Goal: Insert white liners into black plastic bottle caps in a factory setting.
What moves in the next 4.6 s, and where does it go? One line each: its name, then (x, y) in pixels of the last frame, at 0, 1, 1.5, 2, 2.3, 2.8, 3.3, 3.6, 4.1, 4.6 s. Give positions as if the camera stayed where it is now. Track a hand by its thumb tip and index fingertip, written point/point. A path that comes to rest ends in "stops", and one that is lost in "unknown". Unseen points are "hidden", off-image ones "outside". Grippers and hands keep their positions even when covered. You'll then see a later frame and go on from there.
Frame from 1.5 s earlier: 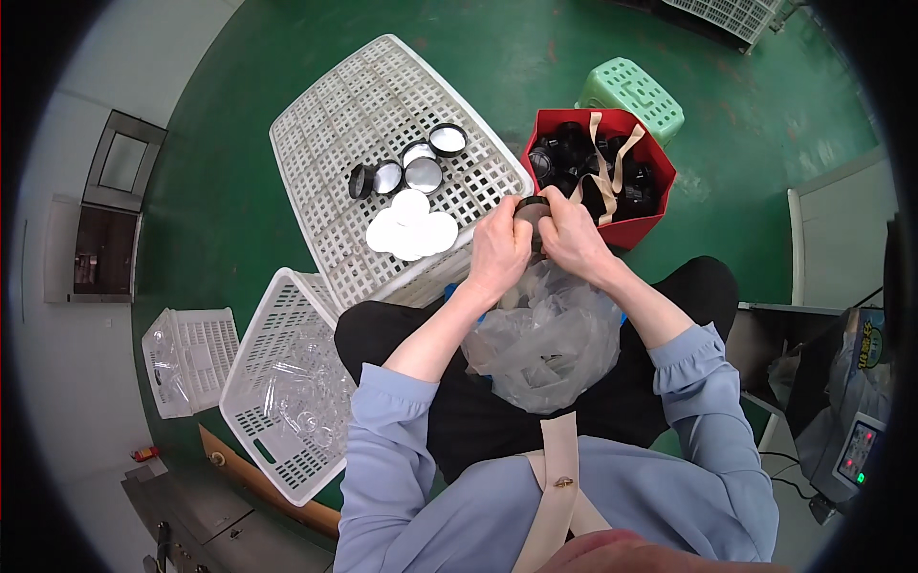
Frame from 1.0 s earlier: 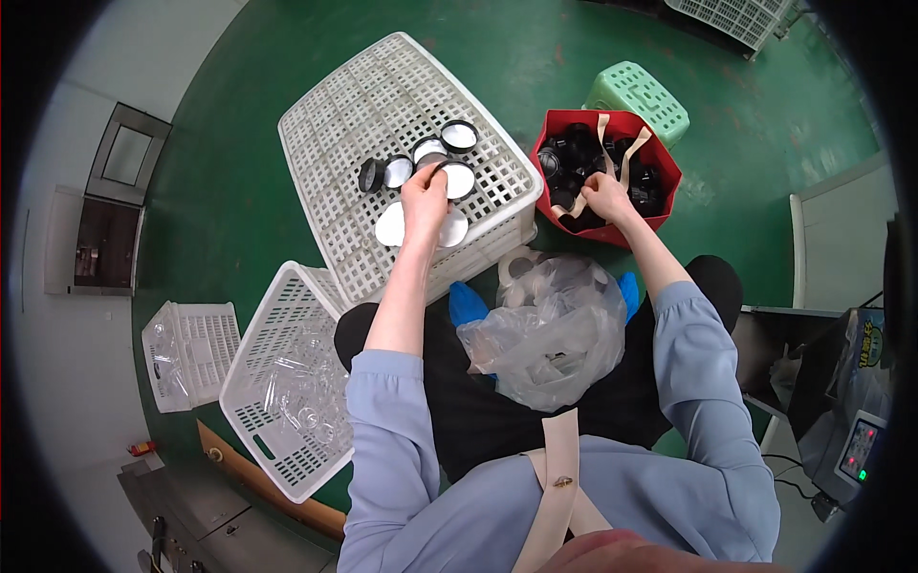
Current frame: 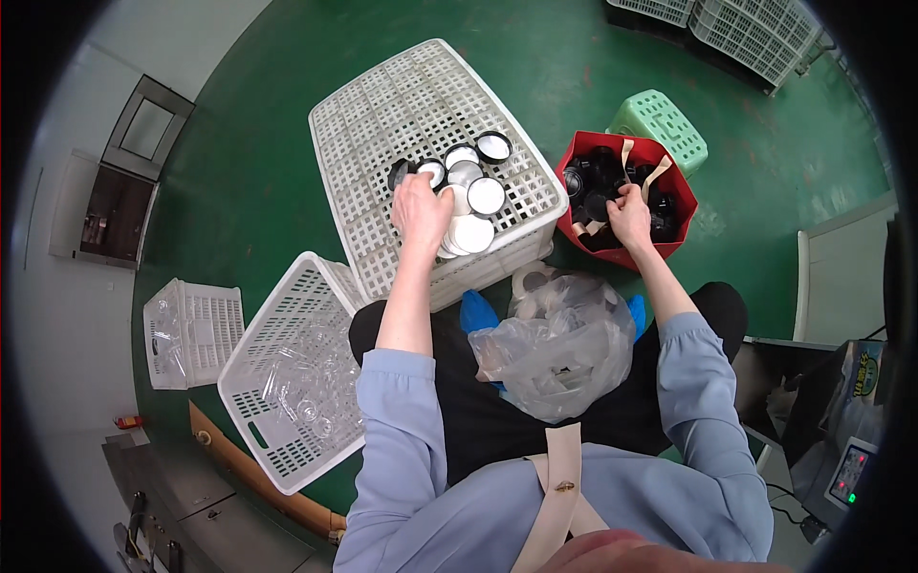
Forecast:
black plastic cap: (622, 203) (580, 239) (564, 245) (559, 253) (564, 252) (421, 172) (427, 177) stops
white round liner: (450, 201) (578, 238) (564, 245) (558, 254) (564, 253) (420, 172) (427, 177) stops
white round liner: hidden hidden hidden hidden hidden hidden (474, 236) (475, 237) (451, 202) (510, 207)
left hand: (446, 188)/(432, 177) (562, 257)/(575, 229) (555, 248)/(549, 231) (547, 255)/(547, 241) (550, 258)/(552, 242) (419, 182)/(405, 163) (485, 248)/(471, 214) (478, 248)/(469, 215) (442, 200)/(438, 197) (508, 201)/(500, 184)
right hand: (612, 203)/(621, 192) (583, 226)/(568, 232) (566, 251)/(562, 238) (572, 255)/(567, 251) (574, 256)/(569, 243) (591, 213)/(598, 209) (590, 227)/(599, 218) (609, 230)/(613, 226) (614, 256)/(625, 241) (615, 201)/(631, 183)

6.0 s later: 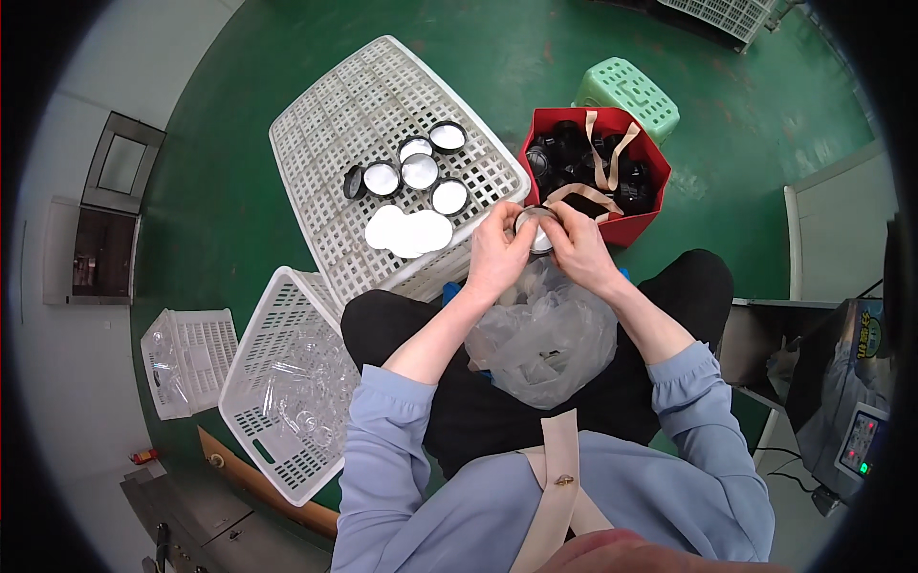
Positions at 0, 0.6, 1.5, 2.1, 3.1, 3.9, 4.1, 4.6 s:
black plastic cap: (536, 229) (530, 231) (343, 205) (341, 223) stops
white round liner: (536, 232) (531, 234) (343, 205) (341, 223) stops
black plastic cap: hidden hidden hidden (532, 162) (490, 232) (520, 235) (509, 230) (511, 230)
white round liner: hidden hidden hidden (390, 222) (436, 226) (519, 236) (509, 230) (512, 233)
left hand: (530, 218)/(523, 218) (531, 229)/(525, 227) (343, 194)/(337, 192) (410, 221)/(395, 211) (472, 193)/(466, 181) (509, 221)/(512, 221) (502, 218)/(501, 212) (506, 232)/(504, 212)
right hand: (544, 218)/(541, 221) (538, 239)/(530, 230) (557, 171)/(561, 162) (540, 176)/(543, 148) (530, 204)/(525, 200) (517, 223)/(514, 227) (514, 231)/(507, 225) (529, 233)/(519, 223)

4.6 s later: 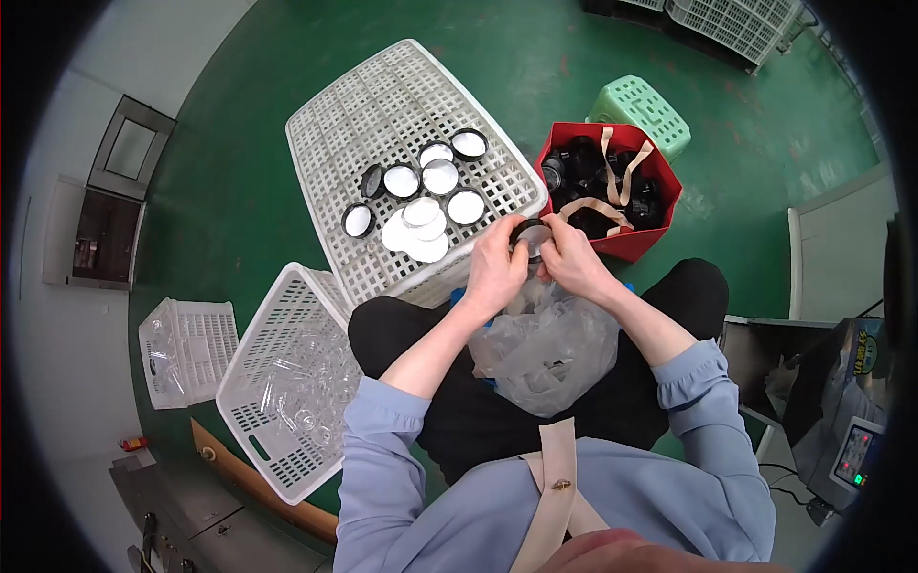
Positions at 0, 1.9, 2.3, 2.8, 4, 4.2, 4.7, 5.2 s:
black plastic cap: (532, 239) (367, 382) stops
white round liner: (532, 242) (369, 380) hidden hidden hidden hidden hidden hidden
black plastic cap: hidden hidden hidden (575, 199) (542, 224) stops
white round liner: hidden hidden hidden (430, 213) (492, 206) (523, 215) (538, 229) (536, 225)
left hand: (523, 241)/(522, 221) (322, 298)/(323, 289) (440, 171)/(445, 167) (427, 197)/(415, 189) (473, 191)/(474, 195) (508, 204)/(507, 209) (526, 214)/(516, 209) (530, 218)/(523, 214)
right hand: (546, 243)/(536, 233) (601, 217)/(606, 199) (582, 202)/(585, 201) (573, 202)/(583, 194) (552, 247)/(565, 236) (543, 246)/(552, 231) (545, 217)/(542, 210) (540, 233)/(539, 213)

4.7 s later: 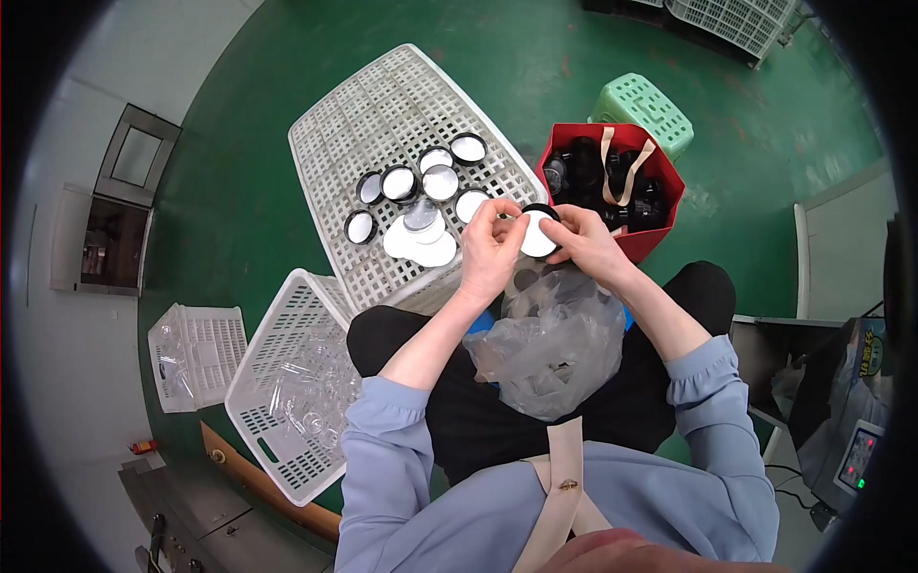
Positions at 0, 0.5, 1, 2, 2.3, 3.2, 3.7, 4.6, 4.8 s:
black plastic cap: (538, 231) (535, 229) (534, 228) (526, 228) (385, 237) hidden hidden (338, 367) hidden
white round liner: (536, 233) (535, 229) (534, 229) (525, 230) hidden hidden hidden (338, 367) hidden
bunch of lined black caps: (415, 182) (415, 182) (415, 182) (415, 182) (415, 182) (411, 184) (419, 179) (315, 285) (335, 361)
black cap with liner: (435, 159) (435, 159) (435, 159) (435, 159) (435, 159) (435, 159) (434, 154) (352, 198) (352, 198)
left hand: (524, 218)/(515, 214) (529, 223)/(522, 218) (527, 230)/(519, 222) (519, 234)/(516, 214) (389, 245)/(381, 224) (405, 222)/(379, 167) (425, 205)/(398, 157) (314, 312)/(284, 289) (337, 396)/(321, 380)
right hand: (543, 221)/(541, 214) (538, 237)/(538, 217) (546, 230)/(540, 223) (527, 240)/(525, 222) (446, 234)/(448, 205) (479, 207)/(441, 150) (466, 194)/(449, 151) (339, 295)/(324, 259) (342, 370)/(309, 337)

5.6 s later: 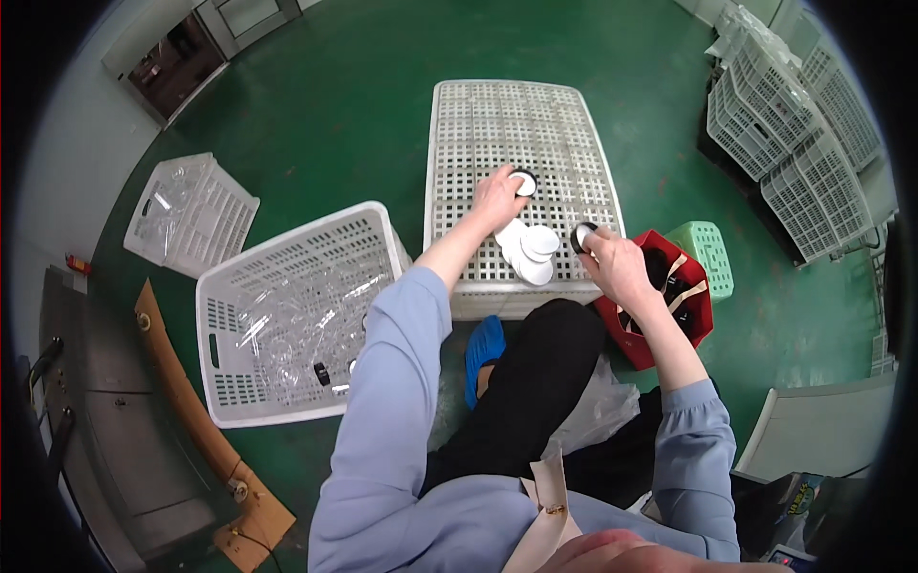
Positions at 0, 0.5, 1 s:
black cap with liner: (585, 238) (392, 348) hidden
black cap with liner: (522, 183) (372, 342) hidden
left hand: (527, 201)/(523, 180) (367, 330)/(362, 315) (335, 365)/(326, 364)
right hand: (587, 258)/(594, 251) (431, 347)/(421, 334) (647, 276)/(646, 263)

